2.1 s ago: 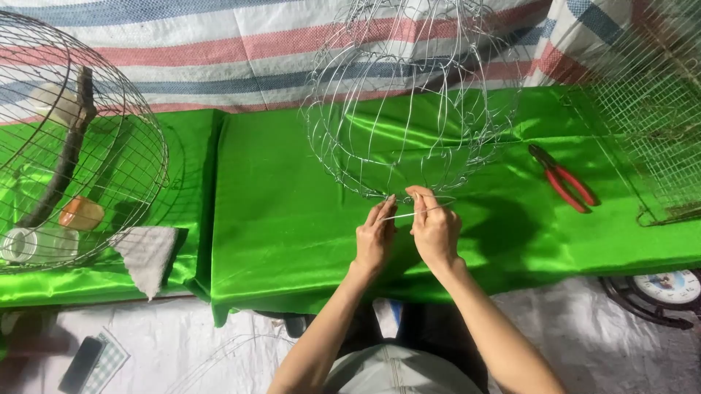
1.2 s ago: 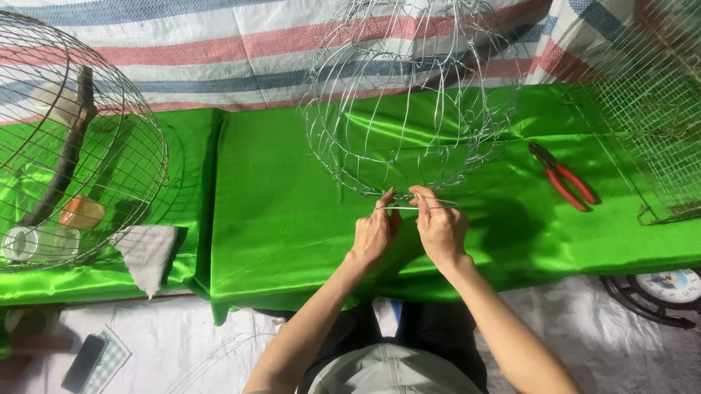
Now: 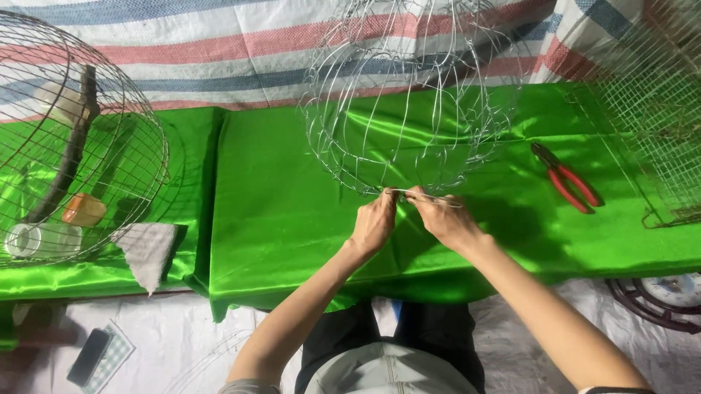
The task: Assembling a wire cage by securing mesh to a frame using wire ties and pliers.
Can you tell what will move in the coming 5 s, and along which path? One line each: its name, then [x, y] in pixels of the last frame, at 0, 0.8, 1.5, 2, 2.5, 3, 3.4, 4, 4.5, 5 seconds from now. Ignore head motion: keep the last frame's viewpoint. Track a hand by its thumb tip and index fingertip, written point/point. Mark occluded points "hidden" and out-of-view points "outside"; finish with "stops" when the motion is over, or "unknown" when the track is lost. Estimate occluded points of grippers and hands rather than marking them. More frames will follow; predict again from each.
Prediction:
silver wire cage frame: [412, 94] [412, 94] [414, 89] [416, 90] [417, 84] [419, 80] [420, 75] [416, 61] stops
long thin silver wire strand: [422, 196] [415, 175] [409, 226] [412, 209] [413, 206] [418, 204] [422, 202] [420, 208] [435, 233] [439, 252]
left hand: [390, 203]/[394, 198] [394, 201]/[399, 194] [395, 203]/[400, 195] [393, 202]/[399, 192] [400, 191]/[407, 184] [411, 186]/[417, 180] [412, 180]/[420, 172] [417, 160]/[422, 154] [408, 148]/[414, 140] [410, 144]/[415, 146]
right hand: [414, 203]/[410, 199] [416, 205]/[411, 176] [404, 257]/[389, 230] [420, 211]/[415, 214] [418, 216]/[419, 202] [427, 214]/[429, 210] [434, 207]/[433, 214] [422, 223]/[429, 229] [449, 246]/[450, 252] [468, 287]/[464, 289]

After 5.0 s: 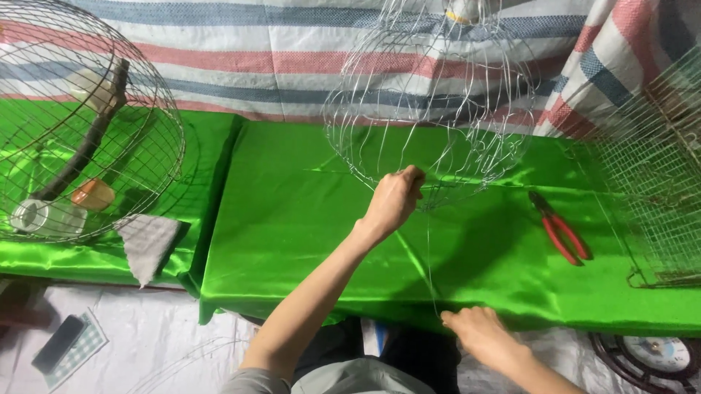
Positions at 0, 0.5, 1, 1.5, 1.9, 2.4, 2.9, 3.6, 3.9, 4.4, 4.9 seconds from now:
silver wire cage frame: [433, 101] [432, 123] [430, 129] [427, 120] [427, 121] [425, 122] [426, 122] [427, 130] stops
long thin silver wire strand: [432, 287] [416, 302] [416, 252] [411, 237] [409, 257] [414, 295] [418, 297] [406, 270] [403, 274] [418, 300] [418, 298]
left hand: [419, 179]/[423, 181] [416, 205]/[415, 207] [407, 222]/[408, 223] [405, 204]/[410, 204] [405, 206]/[412, 201] [413, 199]/[407, 197] [407, 200]/[411, 192] [395, 217]/[399, 210] [392, 218]/[398, 208] [388, 244]/[403, 216] [402, 237]/[399, 221]
right hand: [456, 325]/[452, 327] [432, 327]/[444, 330] [411, 267]/[416, 254] [410, 253]/[405, 257] [418, 283]/[414, 290] [430, 323]/[421, 299] [401, 238]/[400, 227] [398, 263]/[395, 267] [400, 283]/[391, 286] [404, 284]/[398, 296] [403, 286]/[404, 300]

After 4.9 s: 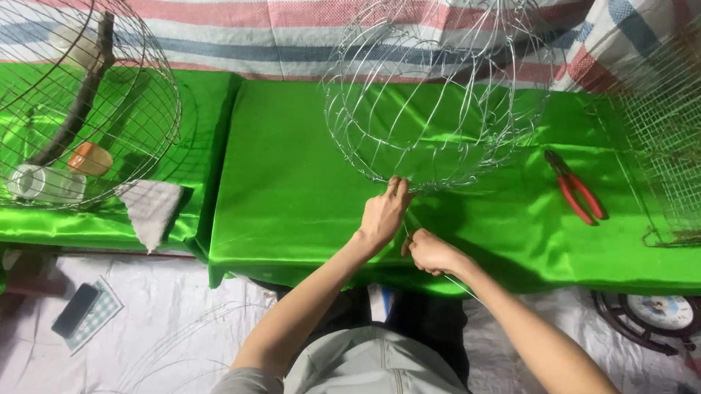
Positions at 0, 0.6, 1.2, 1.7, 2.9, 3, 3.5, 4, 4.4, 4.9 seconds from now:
silver wire cage frame: [438, 85] [438, 76] [438, 70] [436, 80] [426, 84] stops
long thin silver wire strand: [427, 258] [405, 240] [389, 249] [391, 266] [440, 261] [486, 259] [469, 272] [485, 262] [447, 278] [443, 280]
left hand: [410, 197]/[407, 181] [411, 176]/[409, 178] [415, 170]/[413, 173] [406, 191]/[407, 184] [407, 221]/[406, 216] [412, 221]/[405, 215] [409, 220]/[406, 218] [413, 234]/[410, 229] [400, 240]/[401, 236] [394, 224]/[396, 229]
right hand: [412, 246]/[413, 261] [407, 250]/[407, 251] [397, 271]/[393, 267] [391, 277]/[399, 274] [409, 203]/[412, 179] [407, 199]/[416, 173] [395, 191]/[399, 173] [394, 188]/[395, 178] [396, 187]/[393, 185] [399, 186]/[396, 186]

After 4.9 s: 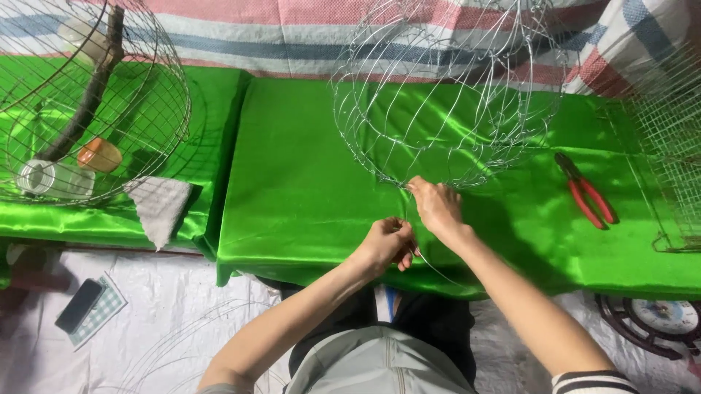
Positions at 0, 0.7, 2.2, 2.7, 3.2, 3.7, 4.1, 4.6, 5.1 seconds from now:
silver wire cage frame: [447, 84] [449, 85] [453, 55] [449, 54] [448, 72] [448, 73] [449, 77] stops
long thin silver wire strand: [460, 285] [465, 279] [526, 175] [519, 185] [500, 199] [512, 208] [528, 191] [527, 199] [517, 193]
left hand: [412, 227]/[413, 231] [421, 226]/[426, 231] [402, 174]/[409, 178] [415, 162]/[423, 161] [407, 178]/[415, 182] [399, 179]/[412, 185] [401, 177]/[414, 186] [402, 174]/[411, 181] [397, 173]/[408, 181]
right hand: [416, 188]/[412, 188] [419, 199]/[424, 186] [438, 152]/[437, 141] [427, 158]/[431, 165] [412, 179]/[424, 182] [402, 184]/[419, 178] [407, 183]/[415, 191] [408, 184]/[413, 181] [424, 164]/[417, 186]

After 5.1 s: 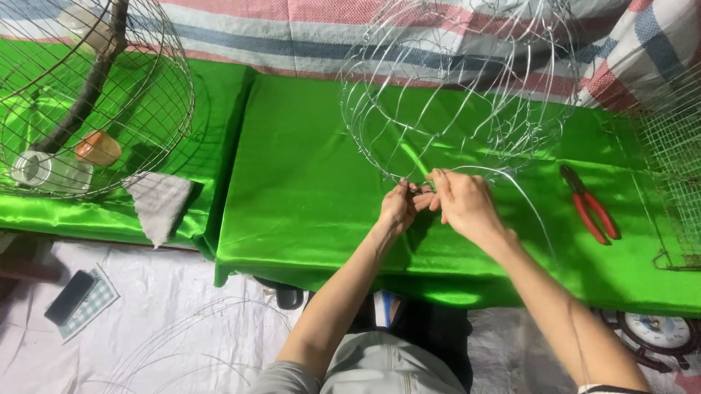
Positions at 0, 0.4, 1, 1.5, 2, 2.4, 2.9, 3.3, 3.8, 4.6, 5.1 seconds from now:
silver wire cage frame: [458, 84] [460, 85] [458, 86] [458, 87] [461, 90] [468, 88] [471, 88] [466, 85] [463, 84] [463, 86] [472, 85]
long thin silver wire strand: [531, 206] [507, 168] [537, 107] [532, 68] [530, 70] [532, 68] [539, 76] [547, 76] [537, 76] [534, 66] [538, 71]
left hand: [403, 177]/[415, 186] [403, 182]/[415, 190] [401, 183]/[412, 192] [404, 185]/[413, 191] [412, 199]/[408, 192] [407, 189]/[408, 179] [435, 205]/[434, 177] [431, 192]/[435, 182] [429, 187]/[429, 177] [412, 200]/[426, 184] [438, 196]/[445, 175]
right hand: [437, 172]/[427, 194] [470, 162]/[447, 169] [510, 116]/[484, 118] [501, 99]/[479, 112] [494, 95]/[475, 107] [494, 94]/[476, 105] [501, 96]/[482, 105] [515, 92]/[493, 103] [508, 91]/[484, 103] [502, 92]/[480, 111] [506, 94]/[485, 111]

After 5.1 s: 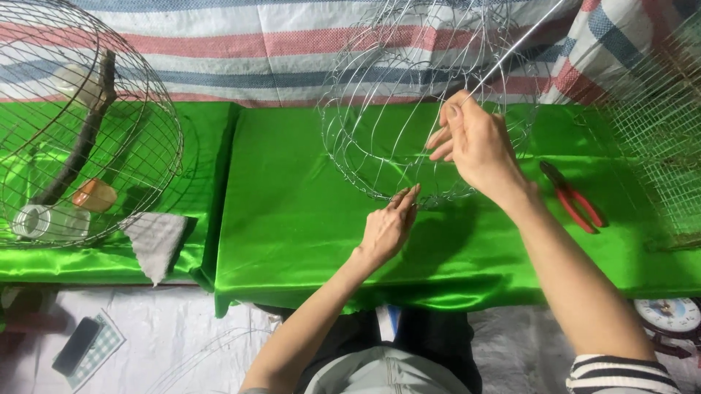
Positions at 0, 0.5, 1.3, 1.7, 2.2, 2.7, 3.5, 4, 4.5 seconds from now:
long thin silver wire strand: [479, 86] [470, 87] [461, 86] [462, 88] [462, 84] [465, 87] [487, 101] stops
left hand: [416, 207]/[420, 187] [412, 165]/[404, 150] [421, 165]/[407, 172] [408, 165]/[406, 165] [407, 170]/[409, 155] [413, 171]/[414, 162] [418, 166]/[417, 165] stops
right hand: [455, 110]/[439, 126] [446, 114]/[436, 132] [441, 120]/[436, 136] [443, 122]/[435, 136] [443, 114]/[432, 126] [446, 108]/[430, 119] [411, 215]/[409, 207] [407, 207]/[407, 192] [405, 219]/[405, 191]

